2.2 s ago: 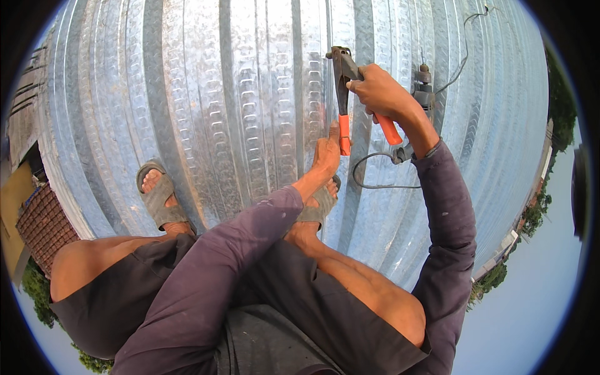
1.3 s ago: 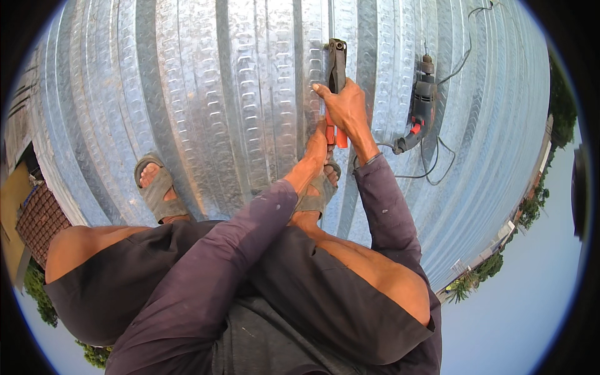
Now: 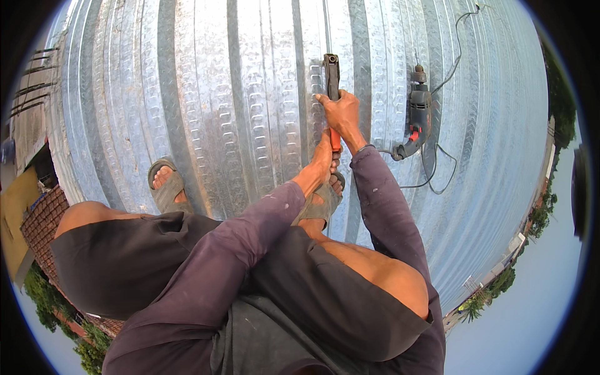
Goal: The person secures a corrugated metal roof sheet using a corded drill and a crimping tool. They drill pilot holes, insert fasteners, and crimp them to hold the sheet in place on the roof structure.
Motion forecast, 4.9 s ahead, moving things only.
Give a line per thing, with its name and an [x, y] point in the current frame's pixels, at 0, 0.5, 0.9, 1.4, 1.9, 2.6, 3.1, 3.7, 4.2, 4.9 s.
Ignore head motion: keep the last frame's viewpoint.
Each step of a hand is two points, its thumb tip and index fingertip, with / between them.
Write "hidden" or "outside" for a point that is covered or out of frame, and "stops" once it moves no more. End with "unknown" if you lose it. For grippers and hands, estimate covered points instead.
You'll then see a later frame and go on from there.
orange-handled rivet crimping tool: [332, 84] [330, 85] [332, 88] [358, 66] [400, 94] [375, 118] [271, 144] [276, 154] stops
dark corded power drill: [419, 108] [419, 108] [419, 108] [419, 108] [419, 108] [414, 103] [412, 102] [422, 100] [407, 233] [384, 268]
bunch of small silver rivets: hidden hidden hidden hidden hidden hidden hidden hidden [370, 201] [348, 217]
left hand: [326, 125]/[339, 150] [324, 125]/[337, 148] [324, 129]/[336, 147] [333, 111]/[342, 140] [347, 148]/[350, 181] [355, 151]/[337, 168] [271, 167]/[261, 181] [236, 166]/[245, 169] [379, 200]/[385, 189] [356, 209]/[359, 212]
right hand: [320, 99]/[333, 105] [325, 98]/[344, 101] [317, 115]/[330, 116] [362, 99]/[363, 97] [424, 143]/[430, 151] [406, 198]/[398, 182] [406, 137]/[400, 144] [423, 135]/[421, 133] [402, 284]/[399, 283] [374, 310]/[379, 297]

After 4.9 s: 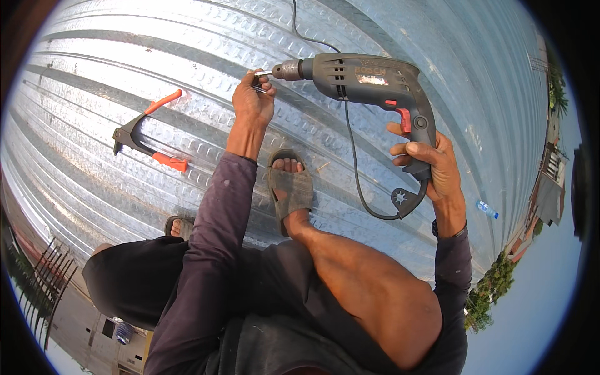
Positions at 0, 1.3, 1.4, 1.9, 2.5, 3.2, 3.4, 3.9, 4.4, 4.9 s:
dark corded power drill: [367, 81] [325, 171] [325, 173] [313, 176] [310, 180] [326, 178] [340, 171] [321, 184] [317, 184] [311, 189]
bunch of small silver rivets: [259, 87] [239, 124] [247, 126] hidden hidden hidden hidden hidden hidden hidden
left hand: [251, 72]/[259, 70] [238, 109]/[249, 105] [244, 112]/[257, 106] [268, 110]/[258, 118] stops
right hand: [409, 148]/[402, 122] [363, 215]/[369, 193] [361, 215]/[367, 193] [358, 212]/[365, 201] [350, 223]/[354, 213] [366, 226]/[369, 208] [386, 227]/[389, 206] [357, 236]/[360, 215] [350, 235]/[356, 215] [347, 238]/[348, 211]

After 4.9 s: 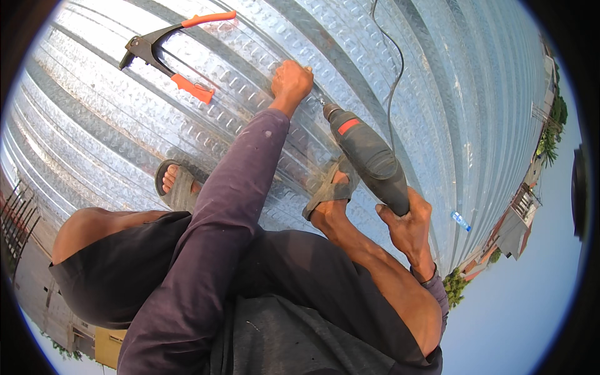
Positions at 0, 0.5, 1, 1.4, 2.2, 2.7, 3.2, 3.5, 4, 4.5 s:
dark corded power drill: [368, 154] [358, 164] [362, 164] [392, 171] [450, 116] [480, 94] [433, 59] [424, 64] stops
bunch of small silver rivets: hidden hidden hidden hidden hidden hidden [280, 77] [288, 87] [290, 74] [286, 80]
left hand: [311, 69]/[293, 73] [311, 68]/[292, 75] [308, 69]/[290, 73] [309, 70]/[296, 78] [302, 74]/[292, 81] [296, 67]/[293, 79] [281, 64]/[279, 58] [284, 75]/[287, 69] [286, 67]/[289, 62] [277, 74]/[285, 65]
right hand: [381, 211]/[391, 184] [386, 216]/[390, 193] [389, 212]/[394, 190] [404, 232]/[414, 212] [457, 184]/[458, 162] [483, 141]/[471, 123] [441, 90]/[428, 80] [434, 92]/[421, 84] [403, 70]/[400, 70] [291, 81]/[296, 82]

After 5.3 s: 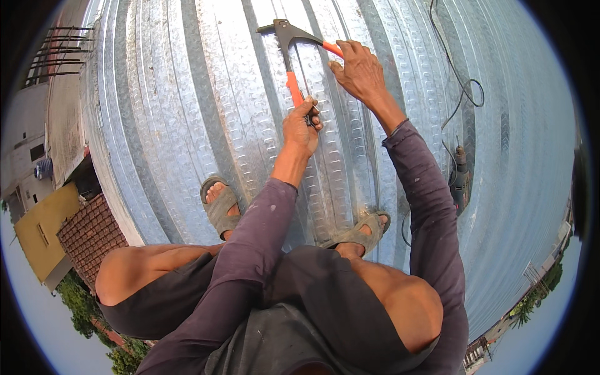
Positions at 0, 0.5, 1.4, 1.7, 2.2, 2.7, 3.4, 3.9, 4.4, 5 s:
orange-handled rivet crimping tool: [291, 38] [405, 78] [411, 183] [414, 186] [381, 204] [382, 200] [384, 202] [382, 204] [378, 197] [381, 197]
bunch of small silver rivets: [309, 118] [328, 121] [372, 162] [374, 166] hidden hidden hidden hidden hidden hidden
left hand: [311, 99]/[317, 103] [328, 103]/[332, 105] [373, 141]/[379, 145] [378, 148]/[385, 154] [366, 177]/[372, 179] [364, 175]/[371, 180] [385, 182]/[376, 202] [383, 182]/[377, 201] [394, 206]/[383, 217] [387, 210]/[379, 217]
right hand: [332, 67]/[340, 50] [427, 120]/[428, 114] [423, 208]/[426, 211] [423, 213]/[428, 215] [385, 232]/[394, 229] [382, 227]/[391, 225] [374, 226]/[396, 209] [376, 235]/[388, 211] [373, 232]/[385, 224] [380, 237]/[390, 221]

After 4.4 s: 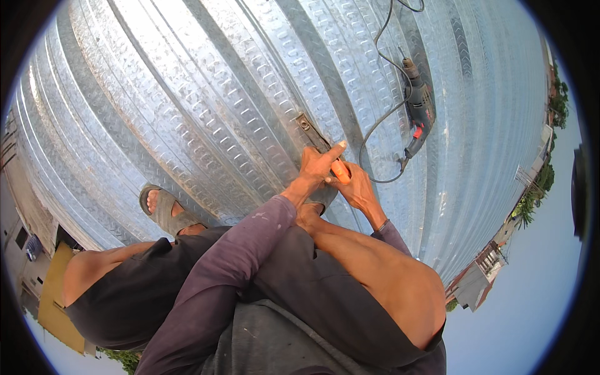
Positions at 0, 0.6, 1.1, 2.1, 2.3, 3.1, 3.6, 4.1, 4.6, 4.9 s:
orange-handled rivet crimping tool: [319, 141] [320, 141] [323, 139] [317, 134] [322, 139] [319, 134] [317, 136] [357, 119] [406, 103] [419, 74]
left hand: [342, 145]/[334, 160] [334, 152]/[330, 162] [331, 158]/[331, 162] [338, 141]/[333, 150] [335, 142]/[332, 158] [333, 132]/[331, 152] [336, 135]/[329, 156] [382, 137]/[354, 143] [349, 41]/[353, 62] [405, 41]/[395, 71]
right hand: [329, 179]/[340, 166] [336, 184]/[342, 163] [336, 179]/[345, 155] [333, 172]/[344, 165] [336, 177]/[344, 167] [330, 179]/[346, 147] [338, 181]/[340, 153] [357, 173]/[361, 146] [421, 176]/[399, 145] [432, 152]/[419, 118]

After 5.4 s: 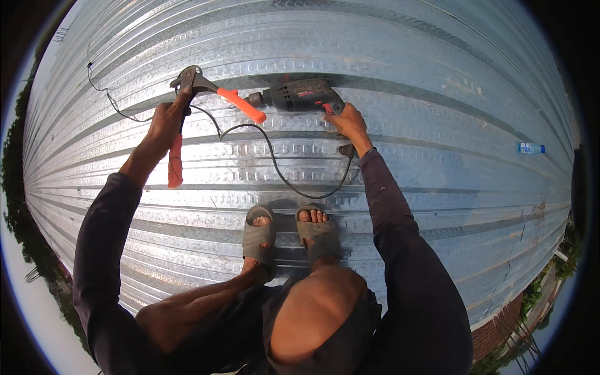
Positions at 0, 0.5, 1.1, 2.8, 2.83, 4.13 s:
orange-handled rivet crimping tool: [192, 89] [246, 35] [322, 67] [337, 68] stops
dark corded power drill: [302, 95] [347, 139] [454, 242] [457, 268] [458, 268] [465, 253]
left hand: [190, 87]/[188, 115] [249, 34]/[242, 49] [328, 68]/[302, 69] [447, 245]/[433, 265] [449, 246]/[435, 267] [459, 231]/[450, 250]
right hand: [326, 114]/[340, 111] [372, 165]/[367, 175] [451, 282]/[438, 280] [451, 295]/[441, 303] [451, 294]/[441, 303] [452, 281]/[452, 280]

